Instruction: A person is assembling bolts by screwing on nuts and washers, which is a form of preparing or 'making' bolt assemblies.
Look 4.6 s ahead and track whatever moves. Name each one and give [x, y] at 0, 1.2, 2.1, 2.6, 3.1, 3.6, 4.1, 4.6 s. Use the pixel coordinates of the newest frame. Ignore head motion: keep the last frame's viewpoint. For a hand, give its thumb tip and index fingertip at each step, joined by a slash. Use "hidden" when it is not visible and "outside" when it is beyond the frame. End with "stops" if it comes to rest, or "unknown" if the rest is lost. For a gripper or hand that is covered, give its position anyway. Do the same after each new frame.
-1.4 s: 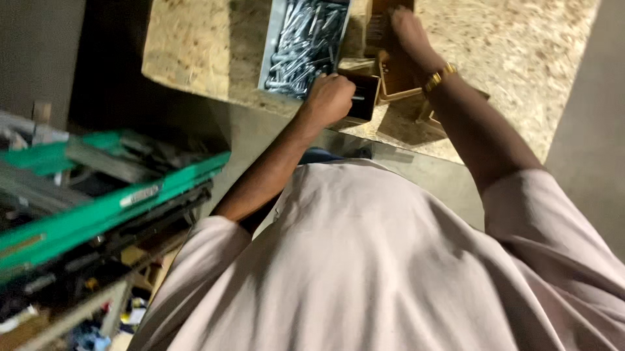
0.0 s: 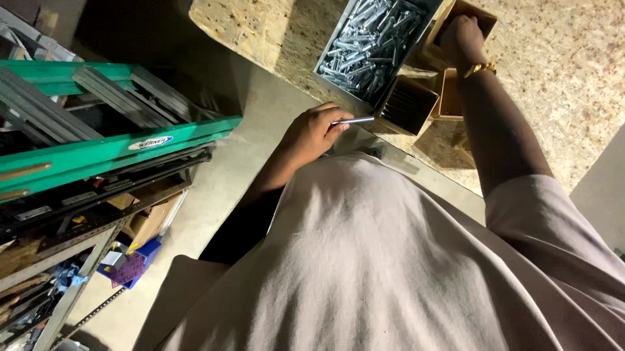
silver threaded bolt: [352, 121] [414, 167] [528, 240] [560, 249] [548, 268] [555, 248] [526, 233] [530, 238]
silver metal sleeve: hidden [465, 158] [536, 225] [563, 248] [550, 267] [556, 248] [526, 233] [529, 239]
small metal washer: hidden hidden hidden hidden hidden [584, 233] [568, 231] [557, 232]
left hand: [347, 124]/[351, 117] [400, 169]/[405, 166] [526, 268]/[547, 264] [508, 162]/[509, 163] [459, 131]/[453, 132] [582, 231]/[589, 229] [560, 238]/[570, 235] [547, 257]/[572, 253]
right hand: [447, 30]/[455, 30] [458, 173]/[452, 172] [536, 237]/[523, 230] [550, 257]/[544, 251] [559, 272]/[536, 271] [566, 251]/[552, 232] [538, 227]/[546, 206] [561, 242]/[545, 210]

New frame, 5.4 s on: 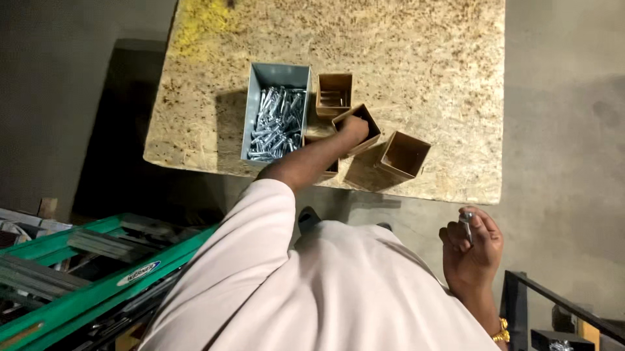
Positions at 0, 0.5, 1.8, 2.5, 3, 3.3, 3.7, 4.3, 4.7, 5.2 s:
silver threaded bolt: [467, 227] [469, 217] [288, 204] [290, 219] [321, 219] [329, 220] [330, 224] [319, 222] [315, 220] [304, 227]
silver metal sleeve: [468, 230] [471, 221] hidden hidden hidden hidden [334, 228] hidden hidden hidden
small metal washer: [466, 215] [466, 211] hidden hidden hidden [328, 218] [326, 220] [319, 222] [313, 224] [304, 227]
small hex nut: hidden hidden [249, 209] [258, 217] [281, 222] [285, 221] [288, 222] [287, 225] [286, 222] [274, 229]
left hand: [360, 130]/[358, 135] [366, 133]/[364, 132] [245, 214]/[246, 205] [262, 225]/[254, 209] [279, 231]/[278, 213] [287, 234]/[290, 211] [289, 237]/[289, 214] [281, 230]/[291, 215] [284, 232]/[282, 218] [276, 241]/[273, 223]
right hand: [470, 217]/[463, 213] [471, 211]/[461, 203] [284, 209]/[297, 216] [292, 206]/[304, 214] [326, 219]/[338, 224] [338, 216]/[349, 220] [323, 231]/[332, 210] [318, 228]/[324, 215] [314, 224]/[313, 207] [309, 223]/[316, 217]

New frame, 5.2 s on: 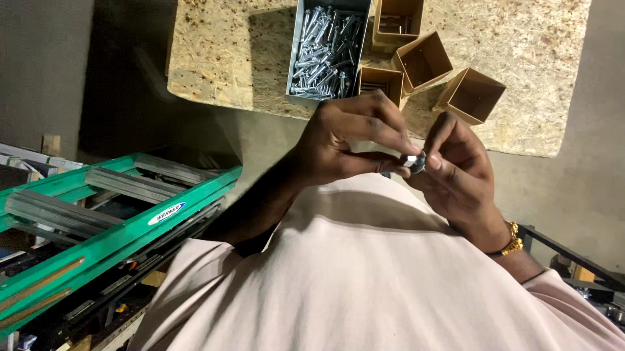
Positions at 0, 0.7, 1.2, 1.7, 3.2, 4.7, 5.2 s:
silver threaded bolt: [418, 163] [415, 170] [410, 174] [409, 173] [427, 176] [421, 152] [341, 85]
silver metal sleeve: hidden hidden hidden hidden hidden [422, 153] [342, 87]
small metal washer: [419, 163] [412, 168] [410, 170] [407, 171] [427, 176] hidden hidden
small hex nut: [411, 161] [403, 169] [405, 173] [403, 173] [423, 177] hidden hidden
left hand: [410, 175]/[414, 154] [403, 183]/[405, 159] [401, 187]/[406, 168] [403, 192]/[401, 167] [409, 202]/[403, 132] [418, 158]/[411, 155] [340, 72]/[342, 68]
right hand: [431, 157]/[431, 152] [422, 173]/[442, 174] [417, 175]/[436, 177] [421, 169]/[420, 157] [442, 172]/[443, 173] [430, 146]/[427, 166] [379, 113]/[374, 105]

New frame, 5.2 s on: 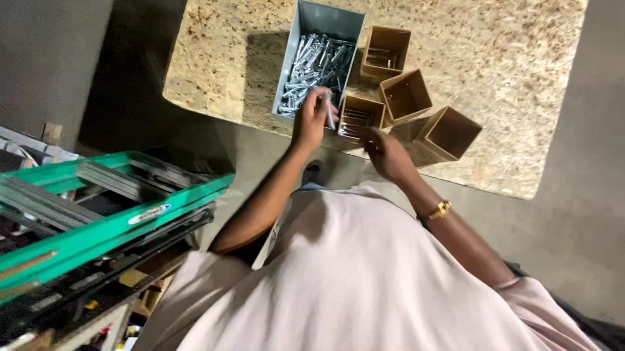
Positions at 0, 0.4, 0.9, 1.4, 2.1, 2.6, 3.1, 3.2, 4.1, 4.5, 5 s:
silver threaded bolt: hidden hidden hidden [361, 116] [435, 164] [438, 159] [440, 168] [440, 170] [445, 176] [455, 190] [491, 206]
silver metal sleeve: hidden hidden hidden hidden [399, 70] [390, 126] [404, 143] [408, 146] [419, 152] [449, 187] [491, 206]
left hand: [328, 99]/[331, 95] [329, 101]/[329, 94] [381, 61]/[383, 66] [390, 59]/[392, 60] [398, 58]/[400, 50] [408, 146]/[411, 130] [416, 162]/[430, 117] [420, 164]/[431, 123] [429, 166]/[433, 158] [462, 202]/[462, 187] [432, 137]/[426, 138]
right hand: [361, 141]/[358, 133] [352, 132]/[356, 128] [361, 121]/[359, 121] [371, 119]/[364, 113] [453, 170]/[452, 175] [466, 165]/[464, 162] [462, 175]/[461, 172] [463, 177]/[462, 174] [472, 185]/[467, 182] [476, 186]/[437, 186] [497, 206]/[475, 217]

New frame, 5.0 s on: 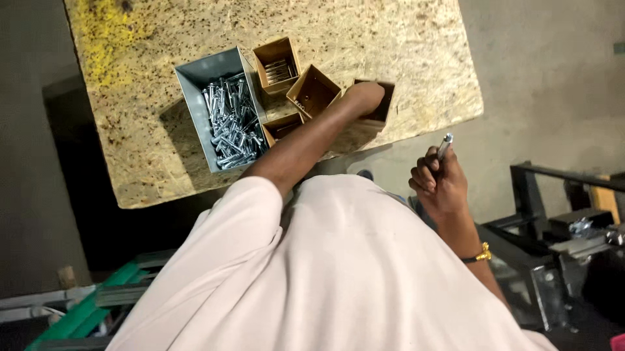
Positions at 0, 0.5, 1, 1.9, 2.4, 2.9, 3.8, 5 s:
silver threaded bolt: [443, 148] [453, 133] [442, 128] [381, 121] [330, 151] [353, 160] [381, 161] [378, 168]
silver metal sleeve: [443, 148] [452, 136] [442, 130] [380, 123] [331, 154] [353, 162] [381, 163] [380, 169]
small metal washer: hidden hidden hidden [371, 114] [314, 142] [346, 148] [379, 152] [374, 159]
left hand: [374, 103]/[370, 106] [373, 92]/[371, 97] [358, 98]/[358, 102] [367, 120]/[371, 114] [308, 151]/[316, 141] [340, 158]/[346, 156] [329, 99]/[329, 98] [323, 106]/[326, 102]
right hand: [449, 145]/[435, 166] [458, 130]/[449, 152] [452, 123]/[445, 151] [392, 118]/[384, 148] [339, 132]/[327, 164] [367, 136]/[346, 137] [380, 146]/[376, 152] [374, 149]/[366, 156]

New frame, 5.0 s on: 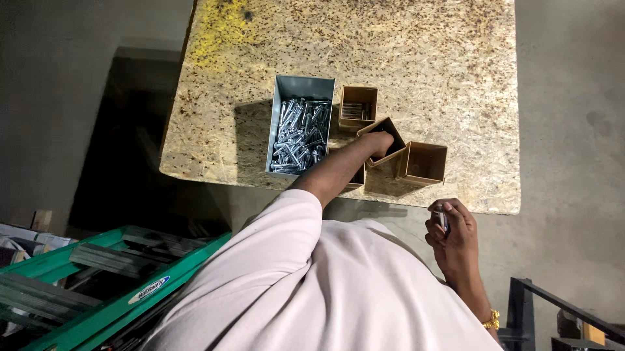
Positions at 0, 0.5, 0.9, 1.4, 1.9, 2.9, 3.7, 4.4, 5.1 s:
silver threaded bolt: [442, 220] [435, 202] [409, 191] [391, 195] [392, 191] [386, 194] [365, 178] [315, 143] [312, 156]
silver metal sleeve: [443, 222] [436, 204] [412, 195] hidden hidden hidden [367, 179] [316, 144] hidden
small metal washer: [440, 212] [432, 195] [403, 184] hidden hidden hidden [356, 173] hidden hidden
small hex nut: hidden [407, 154] [397, 182] [381, 196] [386, 186] [378, 193] [353, 172] hidden hidden
left hand: [380, 155]/[383, 152] [407, 160]/[415, 145] [396, 189]/[395, 175] [385, 204]/[381, 195] [388, 191]/[381, 178] [383, 206]/[379, 182] [350, 177]/[342, 170] [304, 140]/[286, 134] [315, 157]/[312, 154]
right hand: [445, 203]/[433, 206] [434, 181]/[425, 186] [408, 177]/[397, 180] [394, 187]/[384, 190] [393, 180]/[395, 177] [389, 192]/[388, 184] [372, 167]/[367, 180] [349, 156]/[348, 155] [344, 165]/[342, 163]

